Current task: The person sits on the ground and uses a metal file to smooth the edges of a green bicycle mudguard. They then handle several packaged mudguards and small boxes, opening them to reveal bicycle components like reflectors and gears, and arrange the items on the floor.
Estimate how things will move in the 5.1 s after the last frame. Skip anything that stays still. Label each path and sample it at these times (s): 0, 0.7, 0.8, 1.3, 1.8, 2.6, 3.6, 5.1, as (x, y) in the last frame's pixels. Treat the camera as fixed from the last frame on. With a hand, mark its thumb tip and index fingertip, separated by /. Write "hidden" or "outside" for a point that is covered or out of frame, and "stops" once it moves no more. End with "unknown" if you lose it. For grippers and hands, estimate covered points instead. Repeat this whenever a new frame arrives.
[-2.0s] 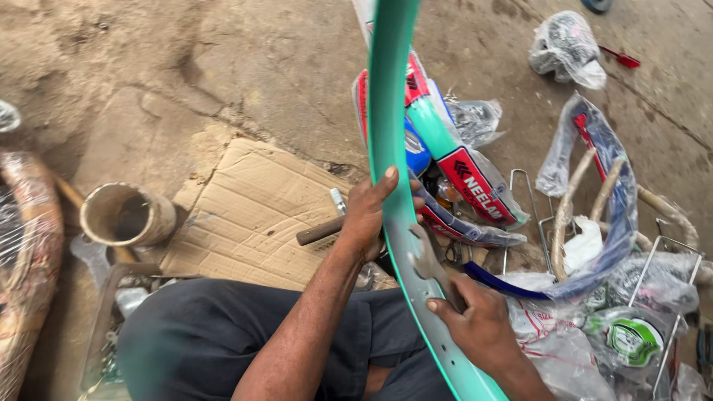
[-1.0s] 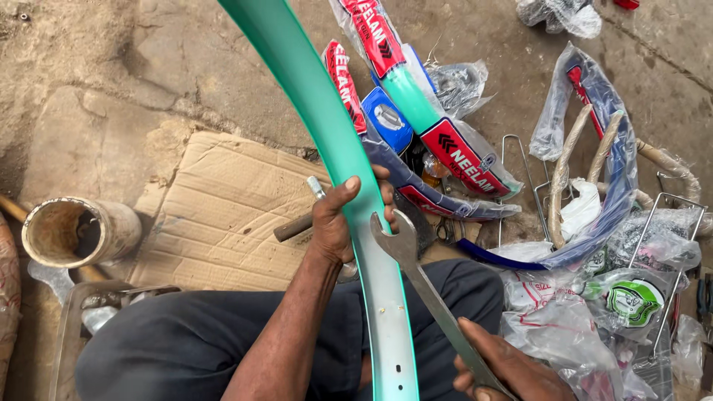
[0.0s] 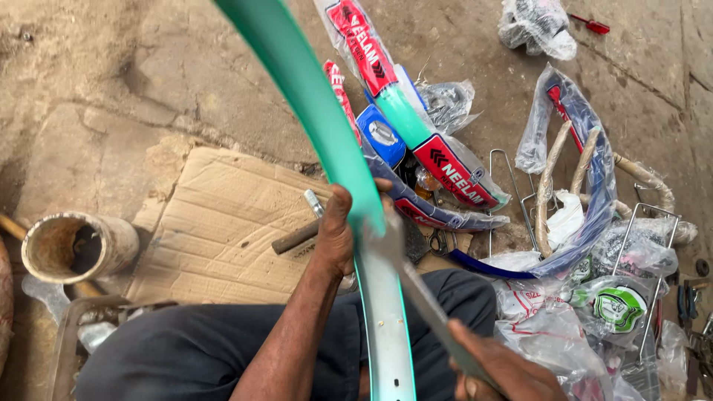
green bicycle mudguard: (299, 78) (283, 81) (286, 77) (282, 73) (273, 66) (163, 36) (185, 27) outside
large double open-ended steel wrench: (426, 303) (425, 299) (409, 312) (401, 313) (394, 312) (391, 196) (254, 270) (254, 270)
left hand: (333, 193)/(385, 187) (324, 190)/(379, 186) (320, 189)/(379, 187) (318, 193)/(376, 186) (321, 194)/(374, 187) (313, 174)/(315, 165) (251, 104)/(229, 94) (143, 119)/(153, 88)
right hand: (468, 368)/(457, 323) (457, 378)/(449, 325) (454, 380)/(445, 328) (444, 377)/(433, 325) (437, 378)/(425, 321) (374, 230)/(385, 201) (335, 243)/(352, 217) (248, 213)/(238, 182)

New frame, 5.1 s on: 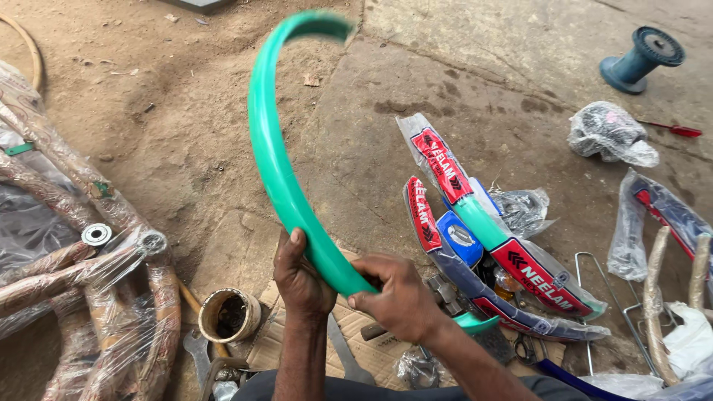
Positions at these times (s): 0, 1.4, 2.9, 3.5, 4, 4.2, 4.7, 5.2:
green bicycle mudguard: (271, 162) (186, 161) (180, 203) (173, 203) (182, 203) (180, 202) (189, 205) (187, 198)
large double open-ended steel wrench: (341, 348) (371, 339) (408, 291) (414, 281) (413, 288) (420, 279) (415, 290) (411, 293)
left hand: (293, 231)/(299, 209) (254, 245)/(332, 212) (252, 261)/(324, 214) (252, 259)/(324, 213) (256, 258)/(328, 213) stops
right hand: (351, 303)/(345, 277) (396, 351)/(395, 338) (460, 315)/(417, 275) (460, 304)/(433, 265) (458, 309)/(428, 272) (453, 304)/(434, 266) (461, 314)/(425, 280) (452, 316)/(420, 280)

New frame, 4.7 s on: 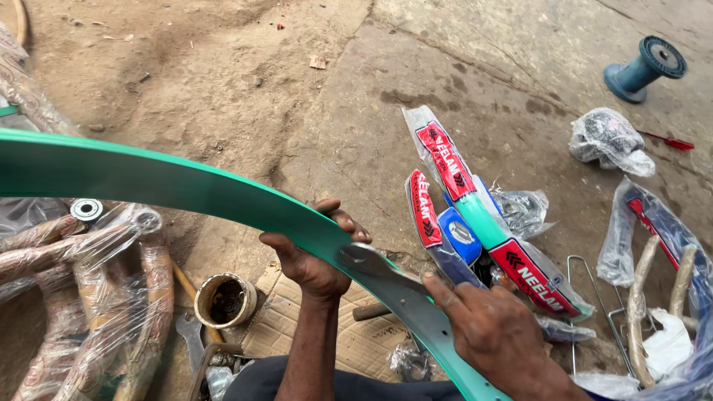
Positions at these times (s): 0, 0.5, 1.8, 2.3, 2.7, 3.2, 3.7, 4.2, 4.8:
green bicycle mudguard: (189, 186) (188, 179) (224, 107) (239, 141) (260, 95) (317, 122) (328, 171) (300, 174) (295, 171)
large double open-ended steel wrench: (418, 287) (413, 290) (404, 302) (409, 307) (414, 311) stops
left hand: (259, 241)/(334, 202) (259, 243)/(334, 203) (296, 215)/(344, 209) (314, 213)/(324, 211) (349, 227)/(365, 227) (355, 222)/(358, 209) (338, 204)/(360, 187) (300, 195)/(327, 171) (301, 195)/(329, 173)
right hand: (461, 313)/(429, 277) (452, 315)/(425, 277) (408, 320)/(403, 306) (388, 332)/(393, 307) (424, 308)/(429, 262) (445, 299)/(433, 282) (428, 322)/(454, 285) (438, 306)/(474, 275) (423, 313)/(455, 279)

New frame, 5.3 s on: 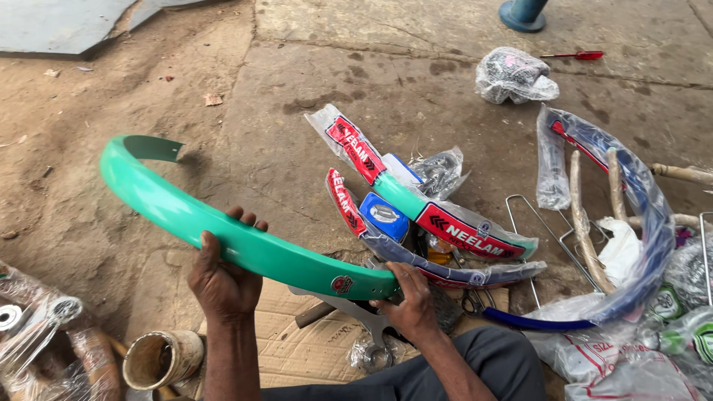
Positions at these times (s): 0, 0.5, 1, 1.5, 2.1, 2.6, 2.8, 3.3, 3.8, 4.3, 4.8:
green bicycle mudguard: (184, 217) (166, 200) (434, 137) (451, 164) (423, 172) (427, 169) (442, 168) (450, 165) (421, 149) (435, 147) (506, 202)
left hand: (200, 234)/(226, 211) (309, 310)/(318, 264) (435, 331)/(426, 298) (407, 327)/(395, 329) (407, 366)/(387, 337) (405, 367)/(386, 337) (408, 362)/(389, 335) (408, 362)/(391, 334) (407, 357)/(386, 330) (415, 371)/(395, 330) (412, 376)/(397, 332)
right hand: (373, 303)/(390, 262) (376, 303)/(405, 265) (415, 320)/(428, 285) (419, 301)/(419, 275) (405, 307)/(410, 278) (407, 308)/(411, 277) (412, 307)/(417, 277) (415, 306)/(419, 275) (406, 303)/(407, 271) (415, 311)/(419, 277) (438, 317)/(455, 285)

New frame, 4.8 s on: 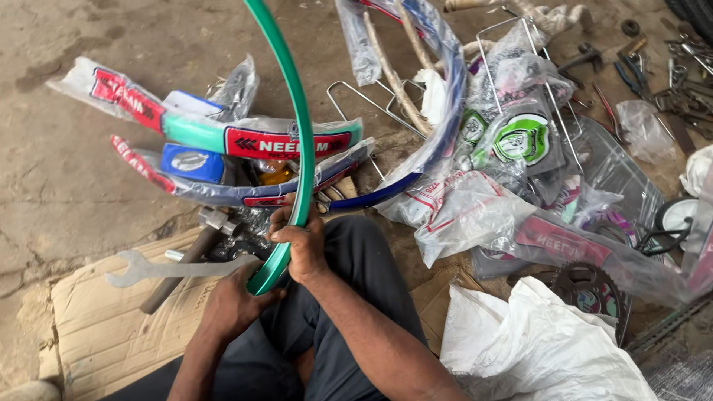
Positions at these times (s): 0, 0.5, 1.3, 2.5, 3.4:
green bicycle mudguard: (296, 95) (260, 85) (341, 90) (47, 102) (401, 53)
clear plastic sleeve with red Neelam labels: (590, 252) (590, 252) (619, 262) (199, 119) (108, 137)
left hand: (281, 295)/(260, 265) (271, 296)/(256, 272) (325, 301)/(321, 254) (241, 286)/(221, 262) (253, 278)/(236, 254)
right hand: (278, 234)/(286, 197) (262, 240)/(272, 206) (486, 225)/(501, 187) (277, 258)/(265, 242) (354, 186)/(370, 151)

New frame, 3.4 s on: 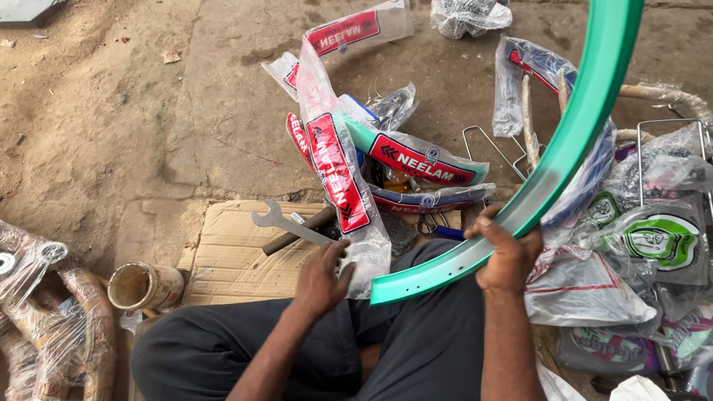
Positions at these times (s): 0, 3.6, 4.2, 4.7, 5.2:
green bicycle mudguard: (579, 123) (514, 164) (375, 205) (324, 281) (338, 289)
clear plastic sleeve with red Neelam labels: (321, 117) (354, 29) (302, 120) (256, 151) (245, 169)
left hand: (357, 265)/(350, 240) (269, 30)/(270, 32) (418, 263)/(418, 256) (304, 247)/(304, 244) (318, 264)/(316, 256)
right hand: (485, 221)/(508, 196) (640, 313)/(702, 323) (431, 291)/(461, 246) (416, 312)/(397, 294) (531, 255)/(557, 220)

